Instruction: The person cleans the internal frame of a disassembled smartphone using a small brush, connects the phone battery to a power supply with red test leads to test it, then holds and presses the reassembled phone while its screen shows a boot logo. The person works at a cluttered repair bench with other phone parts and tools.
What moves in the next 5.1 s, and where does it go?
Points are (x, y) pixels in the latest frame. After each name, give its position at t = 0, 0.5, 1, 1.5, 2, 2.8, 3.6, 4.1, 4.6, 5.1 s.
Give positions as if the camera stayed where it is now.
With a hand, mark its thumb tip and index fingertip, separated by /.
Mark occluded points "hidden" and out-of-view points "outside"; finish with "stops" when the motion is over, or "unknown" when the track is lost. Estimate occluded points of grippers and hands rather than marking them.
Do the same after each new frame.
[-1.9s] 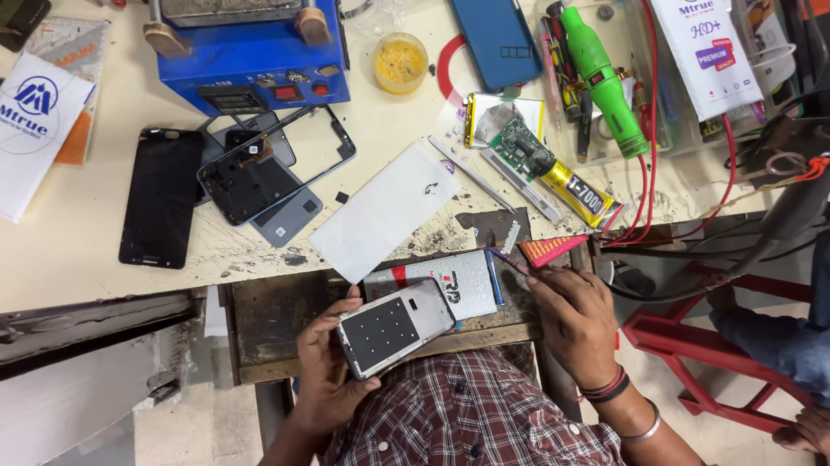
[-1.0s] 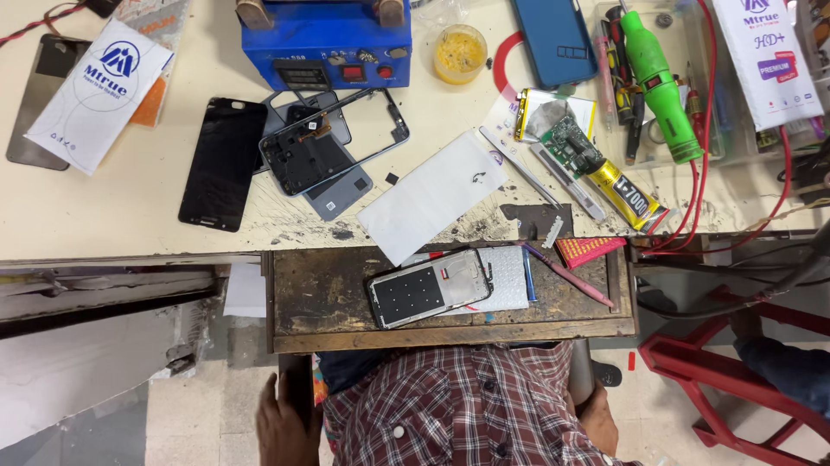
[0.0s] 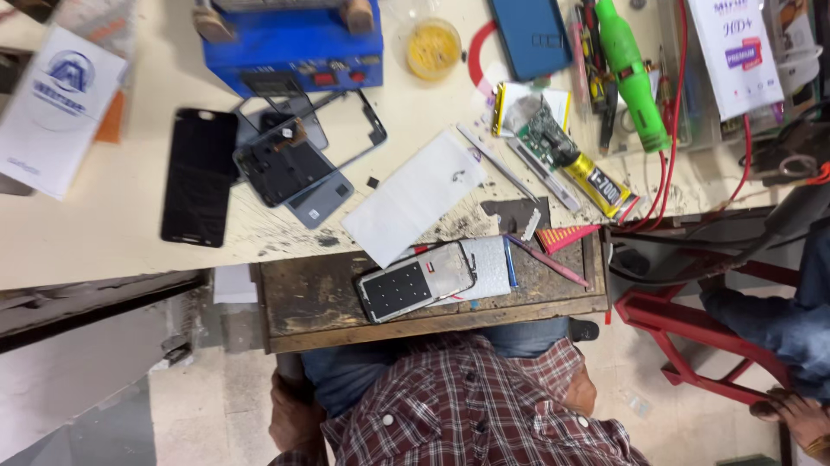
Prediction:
white Mtrue HD+ screen pouch: (738, 44) (738, 44) (720, 25) outside (581, 227) (502, 375) (648, 209) stops
left hand: (314, 376)/(269, 354) (317, 354)/(280, 334) (311, 341)/(287, 323) (313, 350)/(299, 338) (356, 353)/(349, 310) (414, 319)/(432, 301) (391, 318)/(383, 296) (422, 331)/(422, 308) (431, 331)/(434, 318) (433, 335)/(438, 324)
right hand: (552, 354)/(591, 328) (628, 326)/(642, 313) (695, 98)/(753, 46) (759, 58)/(754, 62) (648, 245)/(671, 213) (509, 430)/(509, 314) (613, 262)/(625, 234) (495, 312)/(492, 285) (472, 322)/(473, 305) (466, 323)/(475, 308)

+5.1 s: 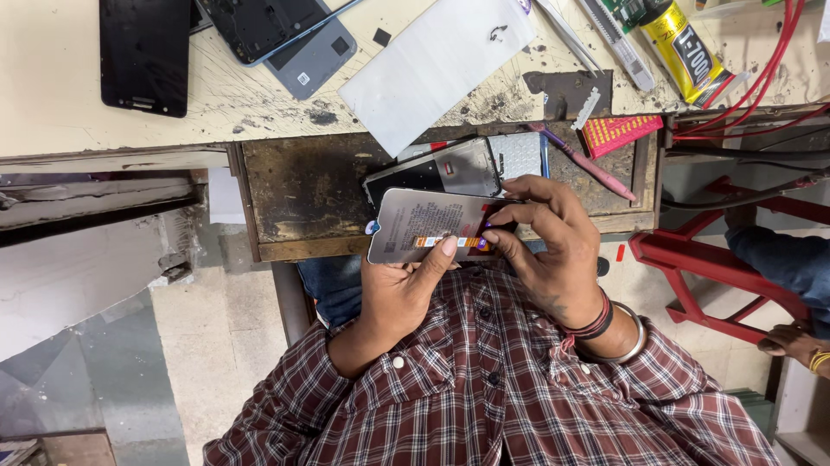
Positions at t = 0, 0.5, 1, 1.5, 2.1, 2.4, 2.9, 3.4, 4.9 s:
disassembled smartphone frame: (434, 172) (434, 172) (434, 172) (434, 172) (434, 172) (434, 172) (434, 172) (430, 187) (431, 297)
replacement phone screen with orange flex cable: (441, 227) (441, 230) (440, 229) (439, 231) (393, 213) (403, 224) (477, 266) (594, 217) (537, 236)
left hand: (447, 245)/(453, 234) (450, 246)/(456, 236) (445, 248)/(452, 237) (448, 248)/(451, 238) (400, 227)/(403, 215) (404, 241)/(408, 226) (486, 287)/(477, 290) (409, 239)/(367, 158) (422, 338)/(391, 212)
right hand: (486, 234)/(499, 215) (494, 231)/(504, 221) (495, 245)/(500, 233) (501, 248)/(494, 246) (526, 284)/(518, 284) (642, 86)/(660, 43) (559, 276)/(482, 249) (635, 245)/(553, 222) (536, 304)/(548, 230)

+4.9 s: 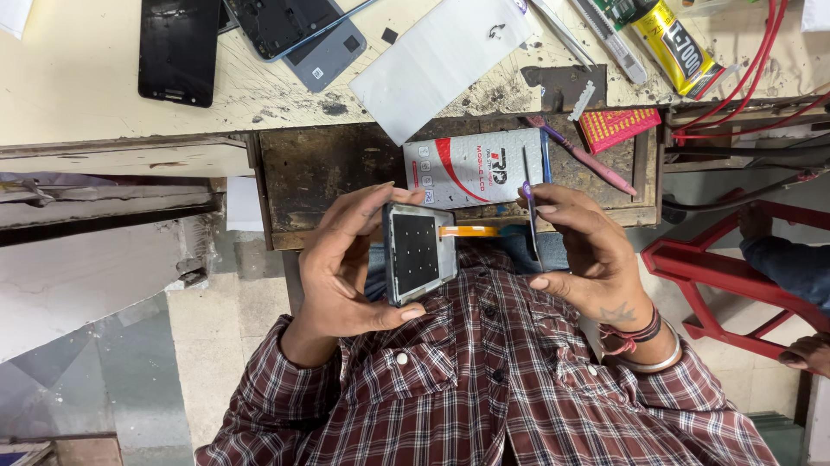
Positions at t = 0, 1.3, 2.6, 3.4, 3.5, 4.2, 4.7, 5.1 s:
disassembled smartphone frame: (420, 251) (410, 266) (430, 238) (442, 242) (447, 229) (434, 243) (452, 258) (443, 253)
replacement phone screen with orange flex cable: (533, 220) (463, 246) (437, 232) (444, 240) (446, 244) hidden hidden hidden
left hand: (418, 313)/(389, 189) (447, 297)/(425, 185) (389, 230)/(379, 160) (410, 239)/(394, 173) (412, 246)/(386, 176) (433, 273)/(413, 183) (472, 306)/(446, 205) (474, 302)/(452, 207)
right hand: (534, 288)/(543, 213) (485, 310)/(474, 245) (506, 264)/(487, 251) (503, 261)/(498, 238) (503, 264)/(502, 241) (508, 277)/(491, 252) (468, 279)/(473, 256) (468, 285)/(480, 258)

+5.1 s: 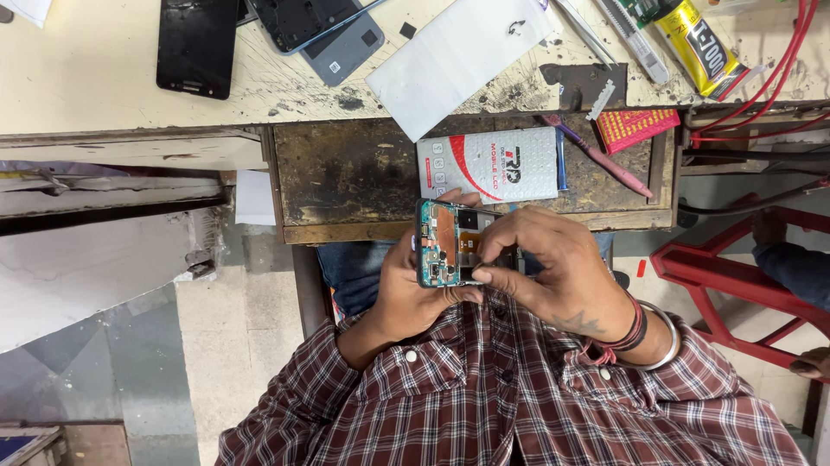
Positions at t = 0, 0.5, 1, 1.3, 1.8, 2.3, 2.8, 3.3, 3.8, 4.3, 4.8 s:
disassembled smartphone frame: (463, 243) (463, 242) (461, 238) (461, 237) (448, 235) (451, 246) (454, 257) (457, 257) (460, 250) (450, 248) (452, 250)
left hand: (483, 299)/(464, 203) (480, 299)/(455, 201) (482, 293)/(453, 198) (484, 292)/(452, 196) (479, 286)/(449, 201) (491, 299)/(441, 203) (484, 319)/(439, 201) (486, 316)/(445, 206) (487, 305)/(445, 201) (476, 302)/(434, 198) (434, 305)/(417, 198)
right hand: (478, 281)/(491, 256) (479, 272)/(476, 251) (486, 274)/(463, 247) (481, 276)/(462, 243) (484, 284)/(456, 238) (462, 290)/(462, 248) (459, 306)/(461, 261) (464, 302)/(463, 260) (464, 291)/(468, 251) (466, 289)/(459, 249) (496, 306)/(498, 261)

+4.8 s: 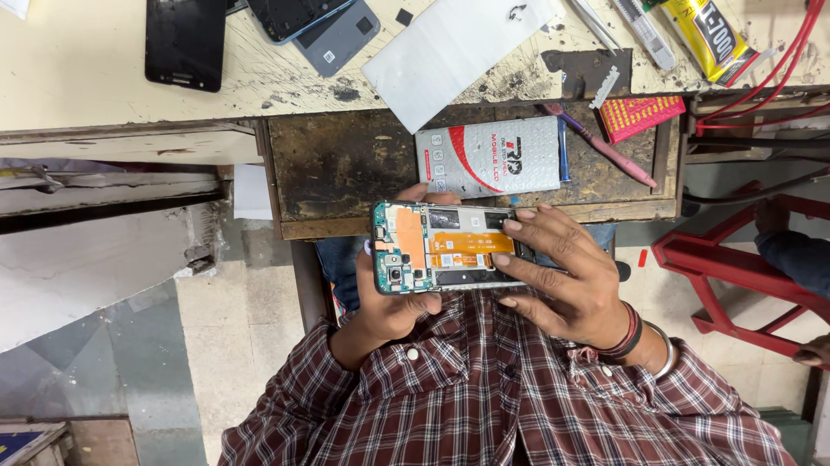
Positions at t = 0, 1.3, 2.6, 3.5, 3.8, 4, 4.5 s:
disassembled smartphone frame: (454, 247) (460, 257) (446, 253) (433, 255) stops
left hand: (437, 304)/(418, 195) (440, 315)/(445, 206) (429, 284)/(428, 184) (420, 282)/(418, 187) (408, 284)/(404, 194) (408, 281)/(410, 192) (413, 281)/(414, 191)
right hand: (499, 303)/(501, 258) (479, 323)/(459, 279) outside outside outside outside outside

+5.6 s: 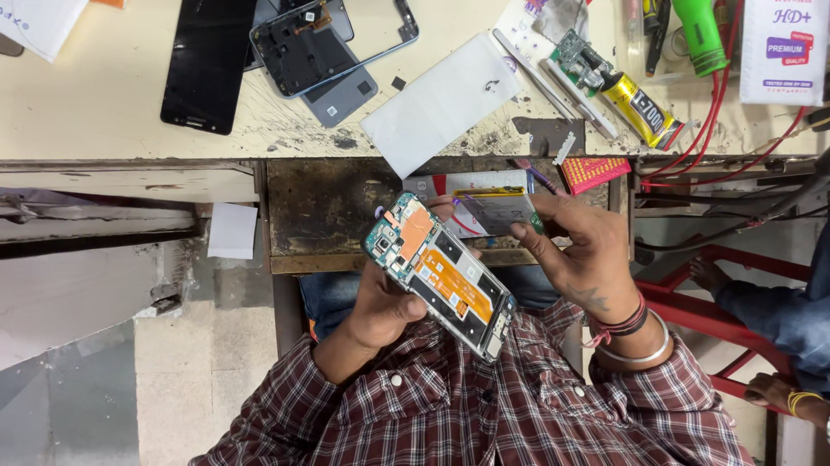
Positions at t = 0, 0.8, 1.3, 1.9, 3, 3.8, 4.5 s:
disassembled smartphone frame: (441, 276) (434, 273) (411, 263) (410, 262) (421, 276) (421, 275) (480, 235)
white phone battery with yellow edges: (499, 211) (511, 193) (465, 271) (452, 285) (455, 305) (451, 303) hidden
left hand: (423, 303)/(431, 204) (420, 302)/(419, 210) (412, 306)/(408, 203) (413, 315)/(419, 210) (421, 323)/(438, 226) (420, 319)/(433, 223) (421, 260)/(412, 223)
right hand: (515, 230)/(526, 203) (528, 217)/(535, 198) (497, 282)/(485, 238) (475, 293)/(466, 247) (452, 313)/(436, 255) (453, 308)/(437, 249) (509, 269)/(506, 247)

